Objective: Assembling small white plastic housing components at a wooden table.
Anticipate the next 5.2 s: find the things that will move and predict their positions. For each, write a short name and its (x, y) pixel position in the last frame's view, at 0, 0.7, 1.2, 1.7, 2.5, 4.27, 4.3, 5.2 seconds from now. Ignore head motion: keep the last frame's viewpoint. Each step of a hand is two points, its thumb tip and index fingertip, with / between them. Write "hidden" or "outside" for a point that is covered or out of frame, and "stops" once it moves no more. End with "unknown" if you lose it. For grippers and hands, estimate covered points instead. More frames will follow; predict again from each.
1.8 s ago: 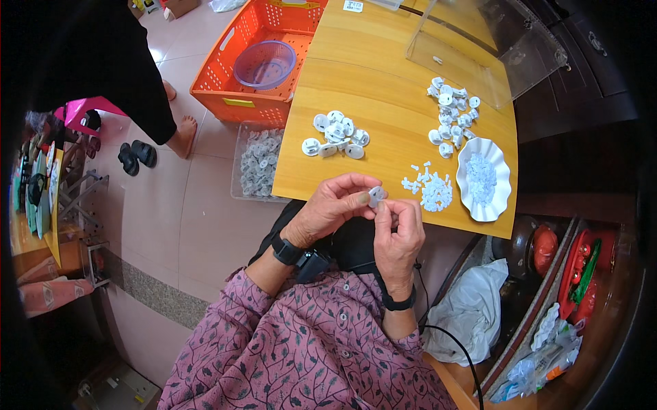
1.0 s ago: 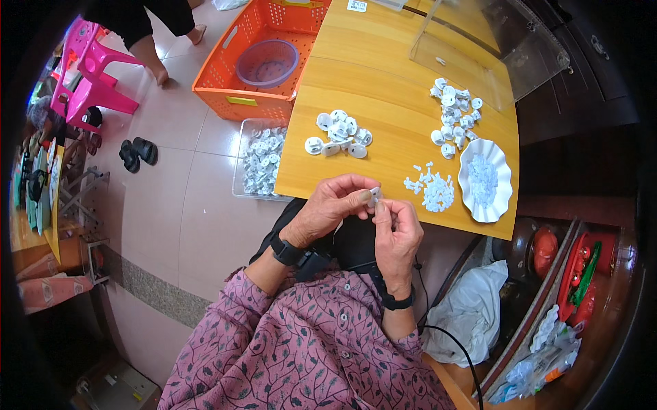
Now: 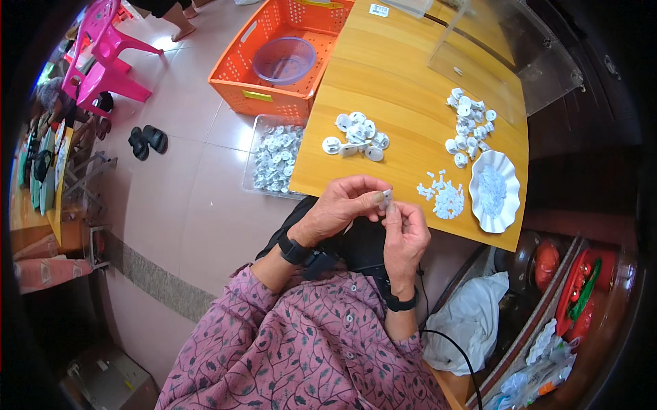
white round plastic housing: (348, 150) (348, 150) (348, 150) (348, 150) (348, 150) (390, 197) stops
small white plastic pin: hidden hidden hidden hidden (412, 205) (404, 206) (404, 206) (397, 207)
left hand: (377, 195)/(387, 189) (258, 136)/(258, 133) (304, 145)/(302, 138) (367, 188)/(372, 181) (384, 197)/(394, 191) (383, 199)/(392, 185) (382, 200)/(392, 185) (381, 205)/(390, 188)
right hand: (390, 207)/(391, 209) (402, 212)/(405, 213) (415, 206)/(418, 196) (414, 208)/(416, 198) (417, 213)/(421, 209) (405, 208)/(407, 206) (405, 209)/(406, 206) (401, 209)/(402, 210)

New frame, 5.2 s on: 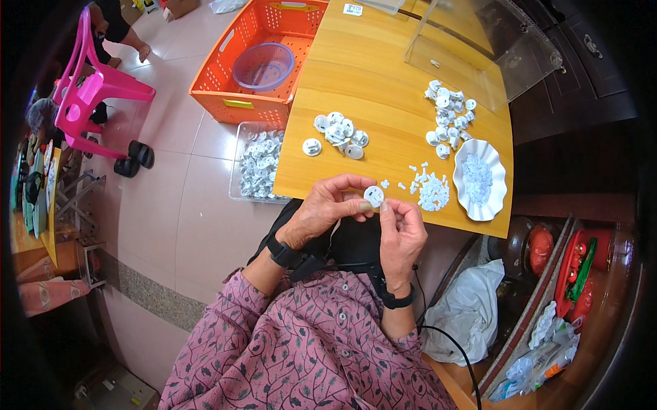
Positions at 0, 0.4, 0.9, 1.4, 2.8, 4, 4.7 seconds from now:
left hand: (365, 202)/(373, 185) (365, 204)/(374, 185) (366, 205)/(374, 186) (366, 208)/(375, 189) (363, 203)/(371, 190) (355, 197)/(363, 183) (248, 150)/(240, 143)

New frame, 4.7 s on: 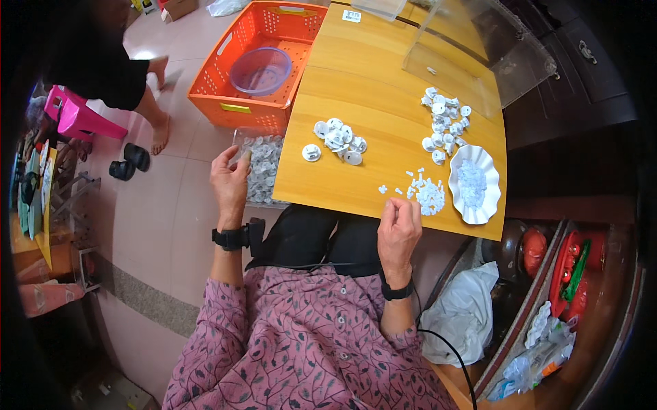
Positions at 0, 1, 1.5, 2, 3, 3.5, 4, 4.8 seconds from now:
white round plastic housing: (311, 153) (338, 177) (365, 195) (369, 200) (372, 199) (371, 200) (370, 200) (366, 207)
small white plastic pin: (398, 191) hidden hidden (381, 206) (380, 205) hidden hidden hidden
left hand: (246, 154)/(239, 148) (344, 181)/(342, 169) (354, 187)/(368, 183) (358, 196)/(370, 187) (360, 205)/(369, 188) (362, 207)/(369, 189) (363, 211)/(370, 190) (361, 216)/(369, 195)
right hand: (391, 205)/(393, 202) (382, 221)/(387, 218) (384, 213)/(386, 211) (385, 207)/(384, 200) (382, 205)/(385, 206) (381, 205)/(384, 207) (379, 205)/(384, 208) (373, 211)/(380, 211)

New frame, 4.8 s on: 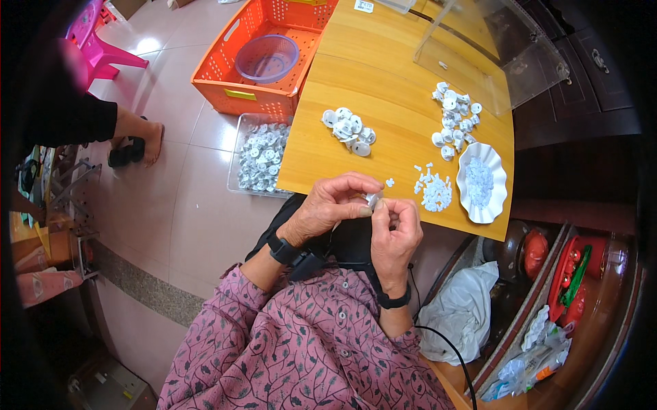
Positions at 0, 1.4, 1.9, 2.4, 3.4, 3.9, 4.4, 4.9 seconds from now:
white round plastic housing: (373, 200) (370, 194) (261, 141) hidden hidden hidden hidden hidden
white round plastic housing: (361, 149) (361, 149) (361, 149) (361, 149) (361, 149) (361, 149) (369, 162) (377, 177)
left hand: (367, 209)/(376, 188) (364, 202)/(373, 184) (264, 143)/(260, 132) (319, 146)/(314, 137) (377, 201)/(383, 198) (369, 194)/(380, 186) (357, 158)/(358, 153) (376, 178)/(366, 171)
right hand: (379, 204)/(386, 205) (380, 200)/(381, 202) (389, 199)/(391, 203) (391, 195)/(394, 189) (395, 203)/(397, 199) (400, 212)/(405, 203) (396, 217)/(399, 210) (399, 217)/(403, 212)

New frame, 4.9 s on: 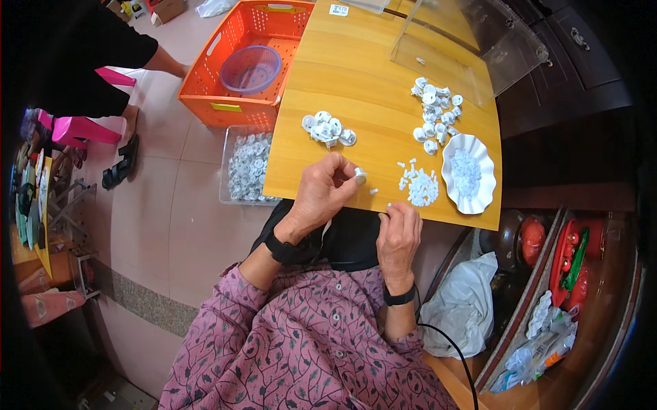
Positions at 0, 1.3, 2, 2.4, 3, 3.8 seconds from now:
white round plastic housing: (359, 176) (369, 196) (367, 197) (363, 200) (360, 201) (351, 197)
left hand: (359, 178)/(349, 172) (361, 205)/(369, 185) (363, 207)/(370, 187) (362, 210)/(370, 191) (360, 211)/(367, 193) (351, 207)/(358, 188)
right hand: (386, 215)/(390, 209) (381, 204)/(383, 206) (376, 202)/(383, 205) (372, 203)/(379, 206) (368, 204)/(370, 207) (364, 202)/(364, 203)

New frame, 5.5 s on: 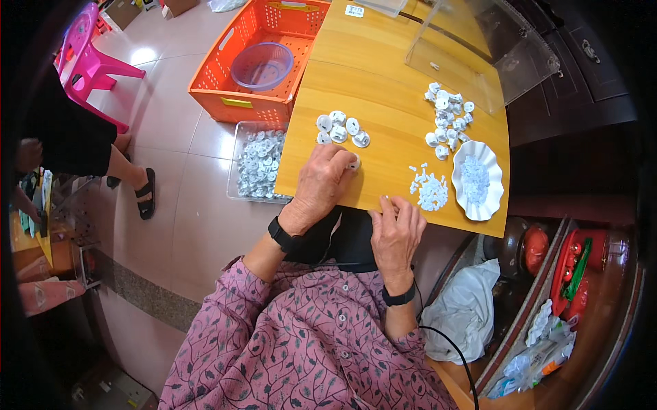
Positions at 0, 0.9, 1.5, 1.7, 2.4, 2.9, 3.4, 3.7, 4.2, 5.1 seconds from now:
white round plastic housing: (354, 162) (372, 186) (378, 198) (378, 199) (373, 200) (370, 200) (367, 201) (364, 199) (345, 187) hidden
left hand: (351, 170)/(352, 160) (370, 197)/(372, 175) (371, 205)/(378, 188) (373, 207)/(379, 189) (372, 212)/(377, 192) (369, 210)/(373, 192) (367, 209)/(371, 193) (364, 208)/(369, 193) (348, 196)/(351, 180) (280, 140)/(273, 132)
right hand: (378, 212)/(385, 198) (391, 209)/(395, 206) (387, 203)/(388, 203) (387, 204)/(388, 204) (382, 204)/(384, 207) (380, 205)/(382, 206) (377, 205)/(381, 207) (375, 204)/(378, 208) (369, 201)/(373, 204) (410, 181)/(412, 170)

